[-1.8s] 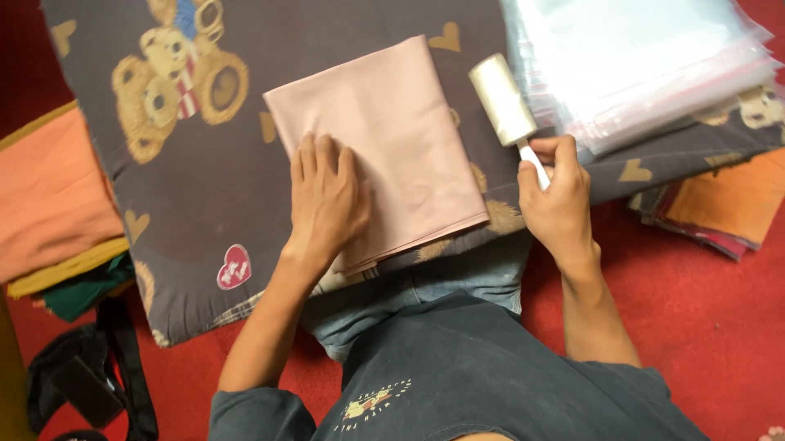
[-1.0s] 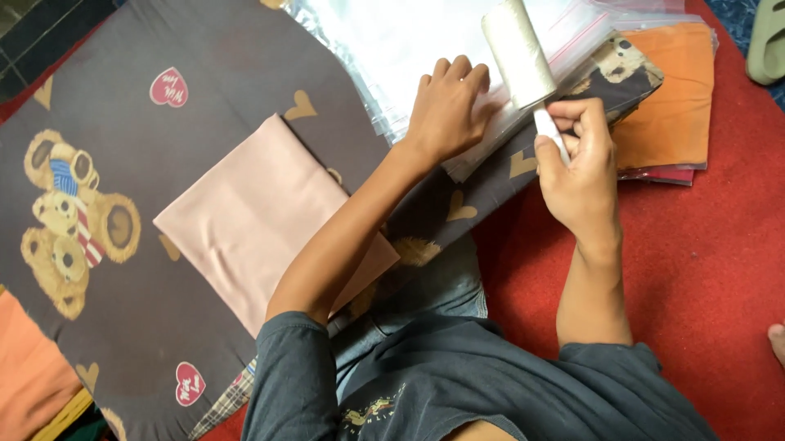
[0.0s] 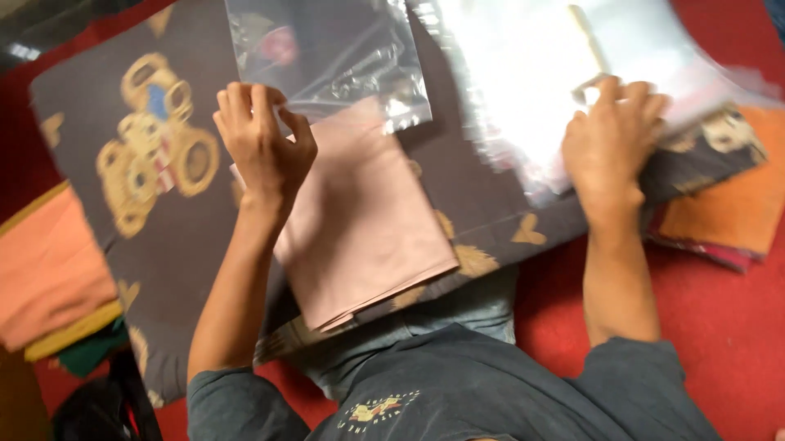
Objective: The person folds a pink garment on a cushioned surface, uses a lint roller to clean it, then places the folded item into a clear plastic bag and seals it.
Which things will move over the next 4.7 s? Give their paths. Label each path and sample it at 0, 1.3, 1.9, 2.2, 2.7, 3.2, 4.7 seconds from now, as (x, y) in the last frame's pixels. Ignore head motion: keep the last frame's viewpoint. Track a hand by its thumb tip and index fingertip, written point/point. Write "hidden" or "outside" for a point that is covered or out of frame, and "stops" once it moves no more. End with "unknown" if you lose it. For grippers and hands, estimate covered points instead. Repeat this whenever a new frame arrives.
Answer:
clear plastic zip bag: (329, 59) (248, 92) (214, 103) (219, 101) (241, 97) (249, 100) (252, 94)
left hand: (280, 118)/(277, 107) (228, 150)/(222, 148) (213, 150)/(213, 161) (216, 149)/(214, 161) (235, 154)/(225, 164) (239, 161)/(229, 166) (249, 172)/(247, 173)
right hand: (585, 117)/(606, 93) (365, 91)/(381, 90) (367, 115)/(389, 101) (365, 130)/(369, 108) (378, 176)/(349, 157) (378, 152)/(360, 131) (362, 115)/(384, 69)

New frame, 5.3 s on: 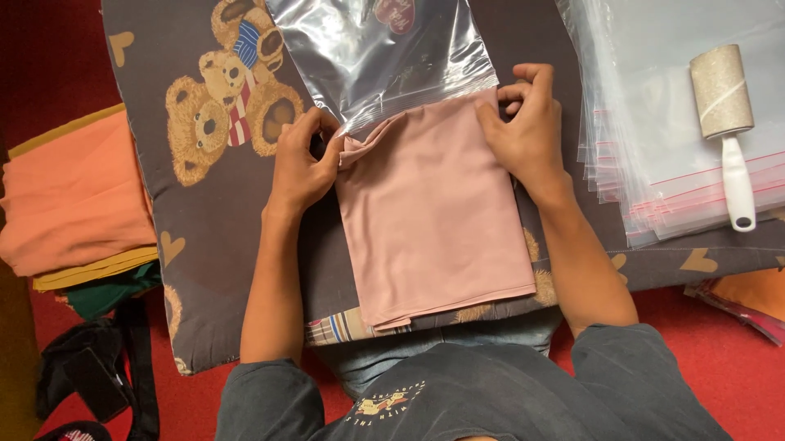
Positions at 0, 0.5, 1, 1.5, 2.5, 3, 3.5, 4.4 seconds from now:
clear plastic zip bag: (383, 49) (387, 50) (390, 56) (396, 56) (389, 63) (395, 63) stops
left hand: (339, 135)/(335, 142) (347, 135)/(341, 143) (347, 138)/(343, 144) (337, 142)/(335, 142) (327, 144)/(324, 138) (339, 149)/(324, 146) (331, 151)/(328, 130) (354, 149)/(336, 137)
right hand: (482, 101)/(515, 74) (472, 104)/(472, 106) (471, 103)/(465, 102) (485, 96)/(505, 96) (482, 98)/(491, 82) (496, 102)/(501, 80) (488, 105)/(494, 82) (492, 111)/(494, 84)

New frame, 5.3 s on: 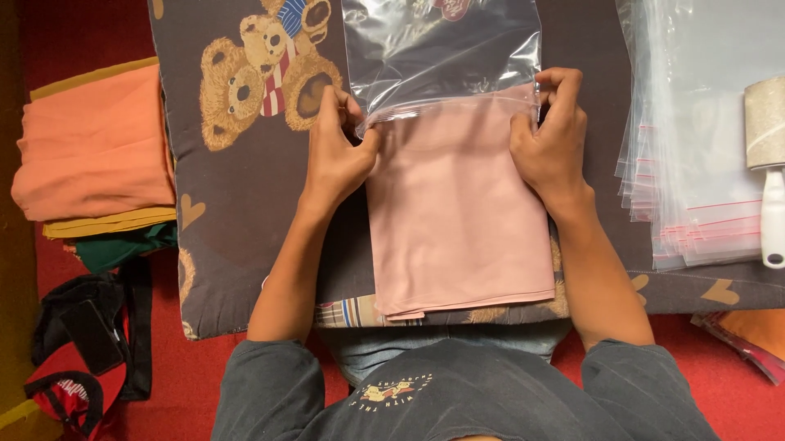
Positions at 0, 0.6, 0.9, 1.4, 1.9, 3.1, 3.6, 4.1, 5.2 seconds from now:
folded pink garment: (459, 205) (457, 200) (456, 199) (455, 199) (454, 200) (457, 181) (453, 177) (453, 173) (454, 146)
left hand: (372, 127)/(354, 121) (376, 121)/(352, 112) (365, 113)/(346, 116) (363, 116)/(348, 106) (362, 108)/(345, 103) (365, 121)/(352, 108) (359, 128)/(346, 110) (366, 129)/(351, 113) (376, 137)/(353, 115)

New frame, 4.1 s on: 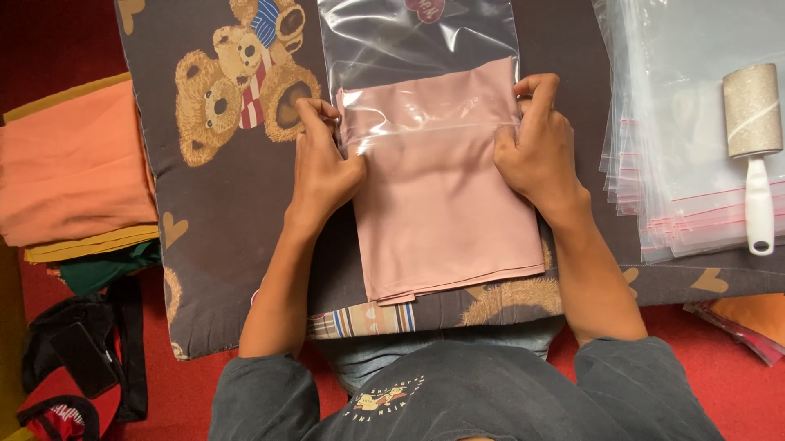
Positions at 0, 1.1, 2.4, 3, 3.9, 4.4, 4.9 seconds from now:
folded pink garment: (439, 179) (438, 152) (430, 122) (427, 103) (428, 88) (429, 77) (426, 64)
left hand: (348, 140)/(332, 124) (359, 147)/(335, 126) (340, 162)/(343, 140) (352, 133)/(341, 127) (348, 145)/(345, 135) (350, 157)/(344, 136) (348, 147)/(343, 132)
right hand: (515, 130)/(523, 96) (511, 118)/(527, 97) (514, 125)/(524, 101) (503, 110)/(527, 100) (506, 134)/(523, 104) (510, 133)/(525, 105) (510, 127)/(527, 102)

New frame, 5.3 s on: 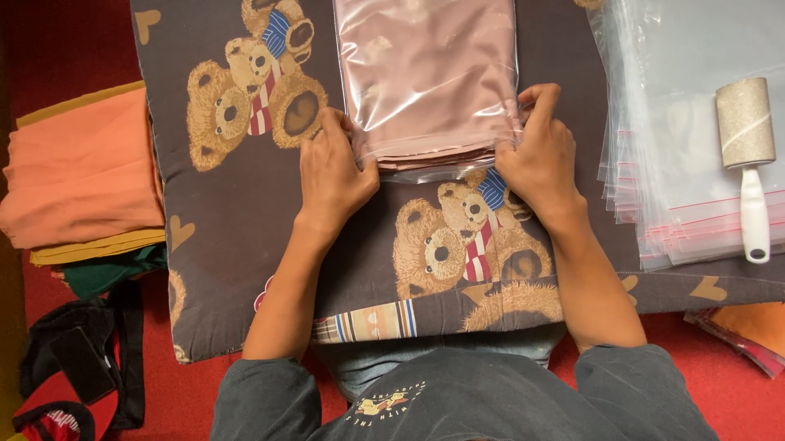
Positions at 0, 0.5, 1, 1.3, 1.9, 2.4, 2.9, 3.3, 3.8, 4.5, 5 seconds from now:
folded pink garment: (429, 71) (426, 66) (427, 82) (442, 110) (445, 128) stops
clear plastic zip bag: (429, 76) (426, 76) (428, 94) (444, 128) (446, 147) stops
left hand: (360, 148)/(348, 133) (364, 156)/(354, 135) (363, 152)/(353, 124) (382, 212)/(373, 197) (385, 150)/(380, 156) (396, 158)/(387, 160) stops
right hand: (506, 125)/(527, 105) (504, 122)/(518, 105) (506, 123)/(521, 112) (506, 211)/(540, 185) (545, 211)/(550, 213) (542, 207)/(549, 209) (527, 219)/(537, 210) (524, 207)/(530, 212) (517, 212)/(517, 214) (504, 217)/(505, 216) (489, 217)/(493, 218)

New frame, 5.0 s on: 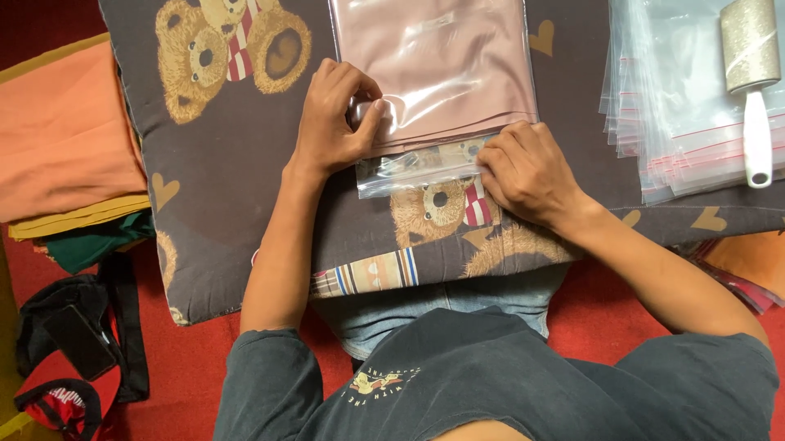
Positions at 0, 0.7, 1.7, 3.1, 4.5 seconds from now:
folded pink garment: (435, 64) (435, 64) (435, 64) (435, 64) (453, 96)
clear plastic zip bag: (437, 81) (436, 79) (436, 81) (432, 82) (443, 106)
left hand: (381, 101)/(372, 102) (377, 103)/(370, 103) (381, 103)/(372, 103) (372, 103)/(368, 102) (370, 145)/(361, 141)
right hand: (483, 159)/(487, 159) (454, 172)/(468, 161) (436, 173)/(440, 165) (391, 175)/(399, 173) (452, 228)/(460, 187)

